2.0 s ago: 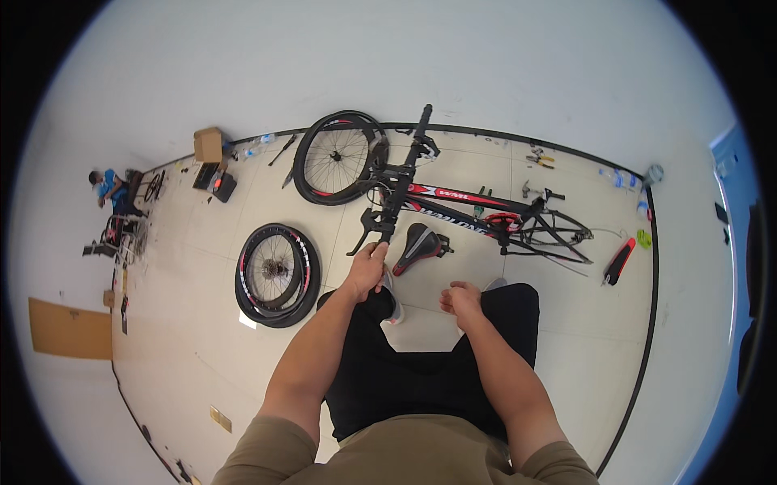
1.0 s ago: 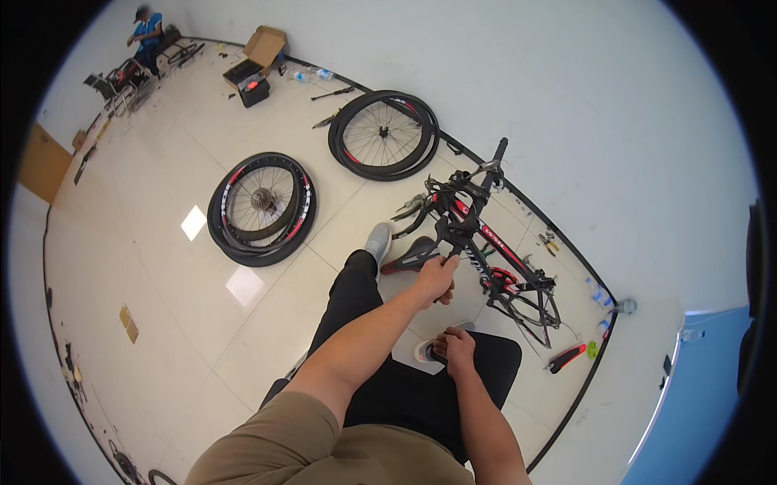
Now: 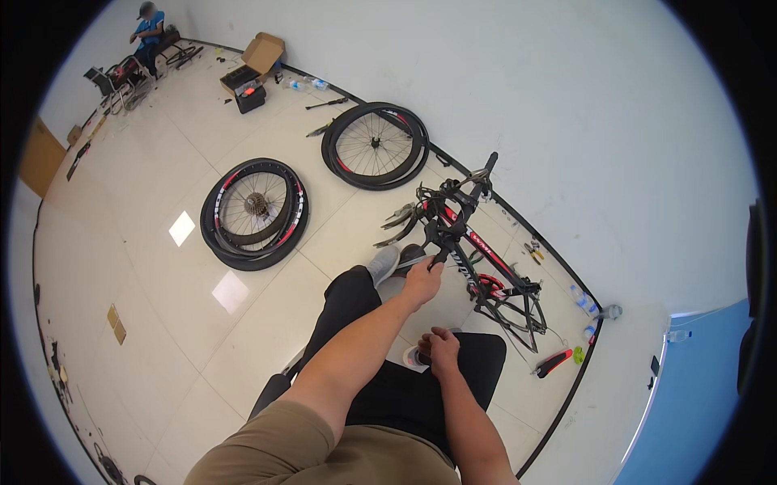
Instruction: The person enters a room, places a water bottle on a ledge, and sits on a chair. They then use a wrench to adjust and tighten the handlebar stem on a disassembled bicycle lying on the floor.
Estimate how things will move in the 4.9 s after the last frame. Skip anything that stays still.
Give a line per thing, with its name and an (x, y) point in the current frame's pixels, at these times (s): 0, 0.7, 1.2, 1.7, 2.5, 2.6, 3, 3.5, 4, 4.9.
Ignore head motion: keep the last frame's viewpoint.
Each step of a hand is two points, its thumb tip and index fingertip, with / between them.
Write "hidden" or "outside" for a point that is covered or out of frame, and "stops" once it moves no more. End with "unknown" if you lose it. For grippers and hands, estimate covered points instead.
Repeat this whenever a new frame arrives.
black and red bicycle frame with handlebar: (476, 252) (474, 252) (474, 250) (475, 251) (472, 248) (471, 248) (471, 249) (469, 244) (462, 236) (472, 243)
steel adjustable wrench: (477, 177) (477, 177) (477, 177) (477, 177) (477, 177) (477, 177) (477, 177) (477, 177) (488, 185) (513, 335)
right hand: (432, 336)/(432, 329) (436, 337)/(436, 329) (438, 338)/(439, 331) (435, 338)/(435, 331) (437, 339)/(437, 332) (437, 339)/(436, 332) (437, 340)/(436, 333) (470, 296)/(467, 292) (470, 178)/(482, 180) (531, 310)/(520, 308)

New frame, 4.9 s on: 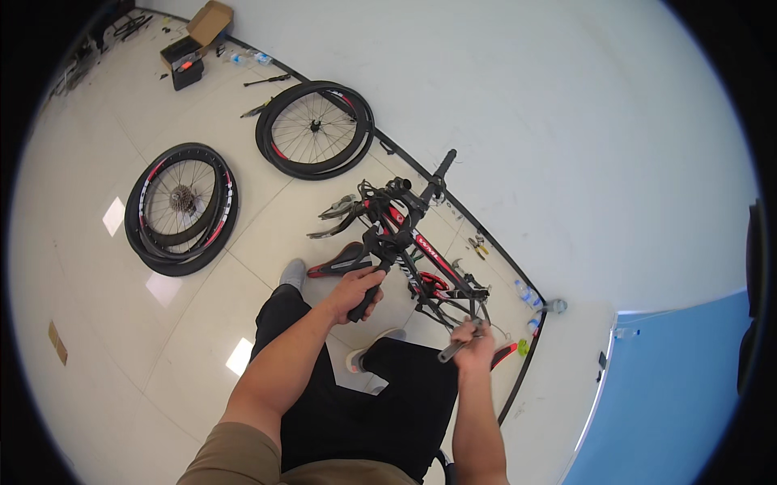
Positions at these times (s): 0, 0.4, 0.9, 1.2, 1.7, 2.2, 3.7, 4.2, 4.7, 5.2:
black and red bicycle frame with handlebar: (422, 252) (432, 256) (437, 259) (426, 258) (419, 256) (420, 254) (422, 253) (407, 252) (422, 254) (422, 252)
steel adjustable wrench: (463, 342) (413, 335) (423, 306) (435, 289) (423, 283) stops
left hand: (384, 273)/(385, 280) (374, 293)/(362, 274) (375, 196)/(372, 175) (374, 196)/(387, 171) (370, 196)/(377, 179) (374, 199)/(375, 181) (376, 200)/(395, 174) (354, 235)/(347, 220) (372, 290)/(363, 288) (374, 282)/(363, 294)
right hand: (483, 319)/(471, 318) (418, 316)/(414, 311) (436, 284)/(431, 289) (448, 276)/(443, 281) (437, 267)/(432, 273) stops

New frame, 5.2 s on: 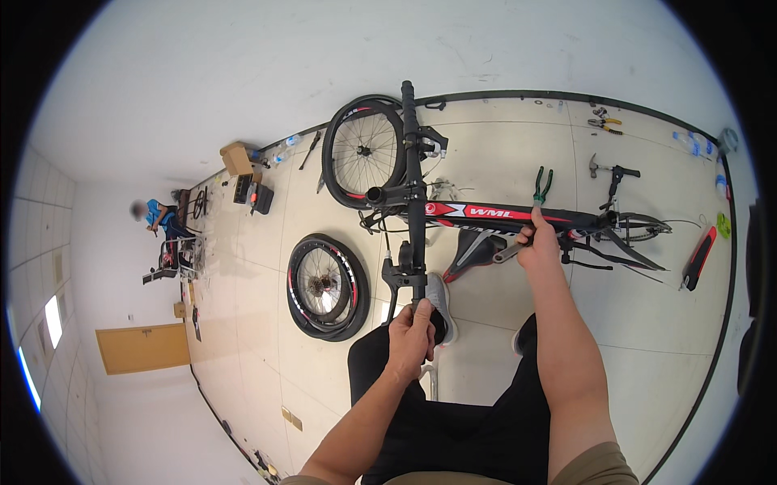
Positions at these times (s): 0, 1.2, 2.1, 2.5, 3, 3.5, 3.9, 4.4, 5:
left hand: (426, 302)/(433, 313) (420, 295)/(432, 310) (372, 333)/(377, 329) (236, 380)/(236, 373) (426, 317)/(431, 315) (424, 299)/(437, 300) (407, 303)/(418, 302) stops

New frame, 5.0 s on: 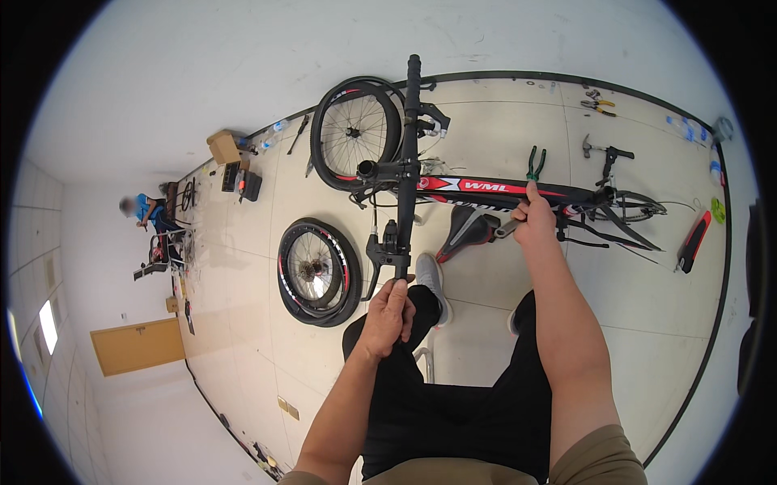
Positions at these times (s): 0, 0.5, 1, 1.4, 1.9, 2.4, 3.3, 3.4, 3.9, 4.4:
left hand: (402, 281)/(416, 281) (442, 262)/(457, 268) (412, 276)/(428, 286) (412, 274)/(421, 278) (419, 276)/(412, 286) (412, 281)/(405, 288) (410, 271)/(414, 276) (406, 267)/(414, 276) (397, 268)/(407, 279) (395, 265)/(403, 278)

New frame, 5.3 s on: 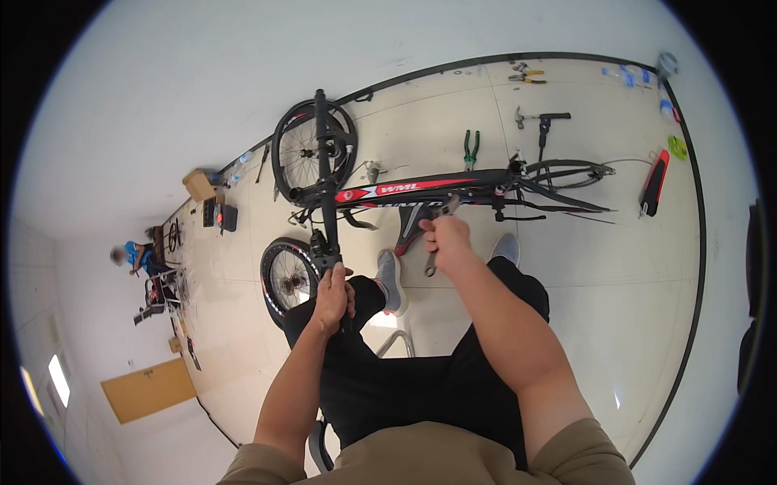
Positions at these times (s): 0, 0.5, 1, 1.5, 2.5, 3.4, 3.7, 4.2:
black and red bicycle frame with handlebar: (410, 193) (406, 195) (394, 207) (384, 213) (403, 208) (404, 209) (404, 210) (396, 212)
steel adjustable wrench: (439, 235) (452, 249) (474, 290) (480, 293) (464, 288) (462, 293) (465, 292) (471, 287)
left hand: (339, 265)/(351, 276) (353, 258)/(365, 269) (365, 242)/(377, 248) (368, 247)/(378, 249) (343, 272)/(344, 253) (341, 270)/(347, 255) (343, 269)/(352, 263) (346, 272)/(358, 271)
right hand: (433, 225)/(433, 219) (441, 235)/(442, 237) (468, 276)/(466, 273) (473, 281)/(470, 277) (457, 283)/(458, 282) (453, 286)/(454, 284) (457, 284)/(458, 284) (469, 277)/(465, 272)

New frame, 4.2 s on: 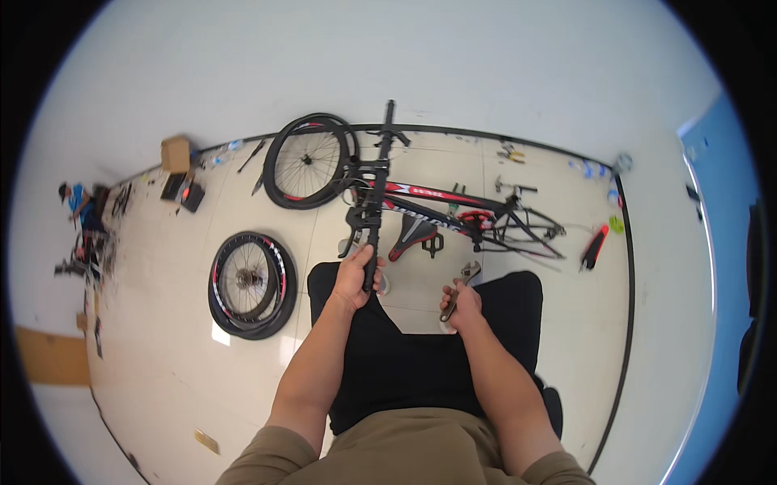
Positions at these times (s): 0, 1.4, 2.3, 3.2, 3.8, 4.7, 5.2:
steel adjustable wrench: (459, 292) (458, 295) (452, 294) (456, 296) (458, 299) (446, 303) (442, 300)
left hand: (369, 245)/(376, 250) (393, 249)/(393, 254) (379, 250)/(378, 253) (372, 247)/(373, 249) stops
right hand: (460, 281)/(454, 280) (450, 288)/(448, 286) (441, 289)/(441, 285) (445, 291)/(444, 287) (448, 296)/(448, 291) (435, 298)/(439, 301) (430, 297)/(435, 298)

